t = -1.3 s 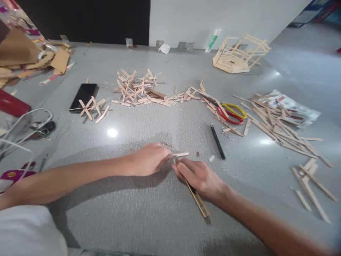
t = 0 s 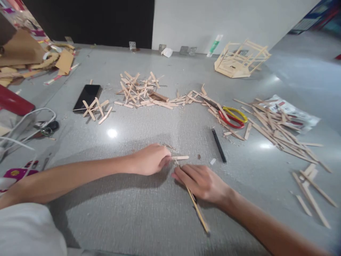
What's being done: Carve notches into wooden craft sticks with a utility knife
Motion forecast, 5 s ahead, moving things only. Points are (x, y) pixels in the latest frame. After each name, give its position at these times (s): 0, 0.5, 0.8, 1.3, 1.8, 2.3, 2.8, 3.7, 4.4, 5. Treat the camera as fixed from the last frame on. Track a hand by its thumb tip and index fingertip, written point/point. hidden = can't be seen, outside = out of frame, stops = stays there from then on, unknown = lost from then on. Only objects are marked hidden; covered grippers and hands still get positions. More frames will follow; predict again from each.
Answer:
yellow and black utility knife: (193, 199) (238, 195) (240, 201) (244, 187) (229, 166) (229, 163) (225, 163) (237, 174) (226, 179) (224, 177)
wooden craft stick: (178, 158) (194, 151) (197, 154) (195, 156) (192, 153) (190, 149) (190, 150) (191, 157) (190, 160) (188, 161)
left hand: (169, 160)/(160, 166) (188, 156)/(189, 160) (189, 161)/(188, 163) (184, 158)/(180, 164) (182, 155)/(178, 161) (183, 152)/(177, 157) (182, 154)/(176, 159) (184, 150)/(179, 159) (183, 159)/(188, 163) (182, 159)/(184, 164)
right hand: (177, 177)/(177, 178) (206, 168)/(207, 163) (208, 175)/(213, 177) (207, 167)/(207, 168) (204, 155)/(206, 164) (204, 150)/(206, 161) (201, 152)/(202, 162) (218, 152)/(205, 147) (198, 158)/(198, 163) (196, 159)/(196, 163)

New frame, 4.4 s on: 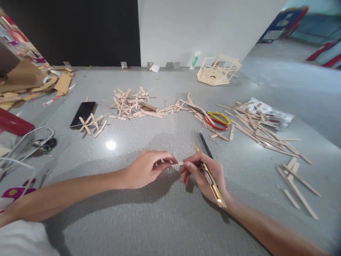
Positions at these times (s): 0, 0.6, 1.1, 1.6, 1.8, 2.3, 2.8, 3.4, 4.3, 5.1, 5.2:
yellow and black utility knife: (209, 178) (208, 177) (199, 166) (197, 174) (199, 178) (202, 178) (202, 174) (200, 181) (228, 191) (214, 212) (213, 211)
wooden craft stick: (178, 164) (177, 165) (170, 154) (172, 165) (173, 166) (173, 164) (172, 159) (174, 167) (175, 147) (182, 156) (182, 157)
left hand: (172, 164)/(177, 167) (171, 164)/(173, 168) (165, 154)/(164, 159) (164, 165)/(162, 165) (163, 166)/(162, 168) (163, 164)/(164, 166) (163, 152)/(156, 161) (168, 166)/(168, 172) (174, 158)/(175, 163) (173, 169)/(166, 183) (173, 170)/(167, 182)
right hand: (184, 162)/(186, 166) (183, 162)/(184, 167) (175, 150)/(176, 156) (175, 161)/(176, 166) (176, 162)/(178, 168) (180, 160)/(181, 165) (182, 160)/(182, 163) (180, 170)/(181, 173) (234, 205)/(204, 152) (194, 182)/(180, 177) (192, 183)/(179, 177)

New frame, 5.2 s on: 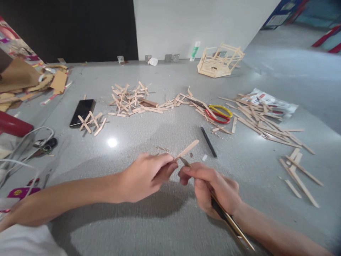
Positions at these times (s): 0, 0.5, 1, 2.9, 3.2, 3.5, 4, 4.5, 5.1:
yellow and black utility knife: (217, 205) (224, 209) (233, 198) (244, 214) (236, 221) (247, 221) (214, 201) (200, 158) (196, 178)
wooden craft stick: (184, 152) (186, 159) (187, 156) (188, 155) (188, 157) (188, 161) (181, 155) (171, 152) (172, 160)
left hand: (175, 166)/(169, 178) (171, 175)/(175, 175) (180, 156)/(182, 172) (175, 163)/(175, 179) (176, 166)/(175, 181) (173, 171)/(172, 181) (171, 160)/(168, 173) (166, 154)/(161, 165) (164, 161)/(159, 172)
right hand: (194, 178)/(182, 172) (199, 180)/(189, 190) (206, 172)/(193, 180) (207, 199)/(208, 174) (198, 185)/(191, 178) (206, 182)/(191, 181) (182, 173)/(185, 184) (175, 149)/(176, 159) (177, 160)/(181, 174)

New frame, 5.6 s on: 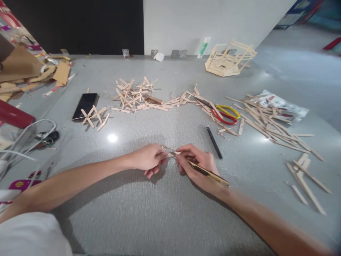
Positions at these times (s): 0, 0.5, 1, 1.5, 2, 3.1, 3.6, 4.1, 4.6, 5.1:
yellow and black utility knife: (200, 169) (200, 172) (201, 173) (198, 175) (196, 177) (199, 175) (196, 174) (199, 171) (198, 171) (194, 173)
right hand: (177, 158)/(178, 159) (178, 156)/(177, 166) (179, 158)/(179, 167) (177, 160)/(178, 169) (175, 159)/(180, 169) (177, 157)/(178, 168) stops

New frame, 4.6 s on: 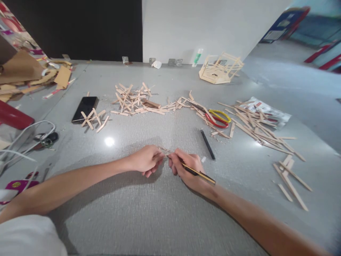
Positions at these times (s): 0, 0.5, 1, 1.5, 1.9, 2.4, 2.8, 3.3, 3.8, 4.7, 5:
yellow and black utility knife: (192, 171) (189, 172) (196, 173) (191, 171) (211, 174) (228, 186) (227, 186) (222, 180) (217, 182) (220, 189) (222, 188)
wooden craft stick: (167, 154) (167, 154) (170, 154) (167, 155) (174, 149) (189, 158) (190, 157) (187, 159) (176, 168) (181, 171) (180, 170)
left hand: (166, 157)/(156, 169) (166, 157)/(157, 167) (167, 157)/(157, 168) (165, 157)/(157, 167) (169, 152)/(166, 163) (178, 156)/(183, 163) (176, 159)/(186, 155) (179, 163)/(180, 163) (173, 164)/(176, 171) (175, 172)/(171, 177) (177, 168)/(173, 174)
right hand: (171, 156)/(174, 167) (170, 158)/(173, 168) (175, 155)/(175, 166) (170, 156)/(173, 167) (194, 152)/(184, 151) (200, 164)/(205, 158) (203, 164)/(202, 161) (201, 161)/(198, 161) (196, 163)/(193, 164) (196, 165)/(193, 169) (199, 166)/(196, 168)

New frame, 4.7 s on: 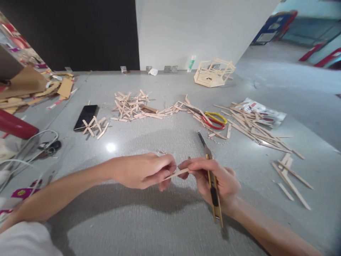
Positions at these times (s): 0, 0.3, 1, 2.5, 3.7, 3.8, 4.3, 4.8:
yellow and black utility knife: (214, 189) (216, 188) (221, 187) (219, 186) (207, 170) (209, 154) (188, 154) (171, 153)
wooden craft stick: (177, 174) (176, 172) (186, 164) (172, 167) (177, 147) (170, 141) (170, 139) (163, 142)
left hand: (172, 175)/(168, 179) (173, 170)/(169, 176) (173, 168)/(175, 165) (173, 163)/(180, 156) (173, 152)/(168, 158) (171, 147)/(165, 153) (168, 146)/(168, 154) (165, 148)/(163, 155)
right hand: (192, 167)/(188, 170) (195, 168)/(190, 170) (201, 170)/(196, 167) (190, 161)/(191, 161) (193, 154)/(197, 136) (196, 154)/(217, 125) (188, 157)/(182, 145) (175, 160)/(168, 148)

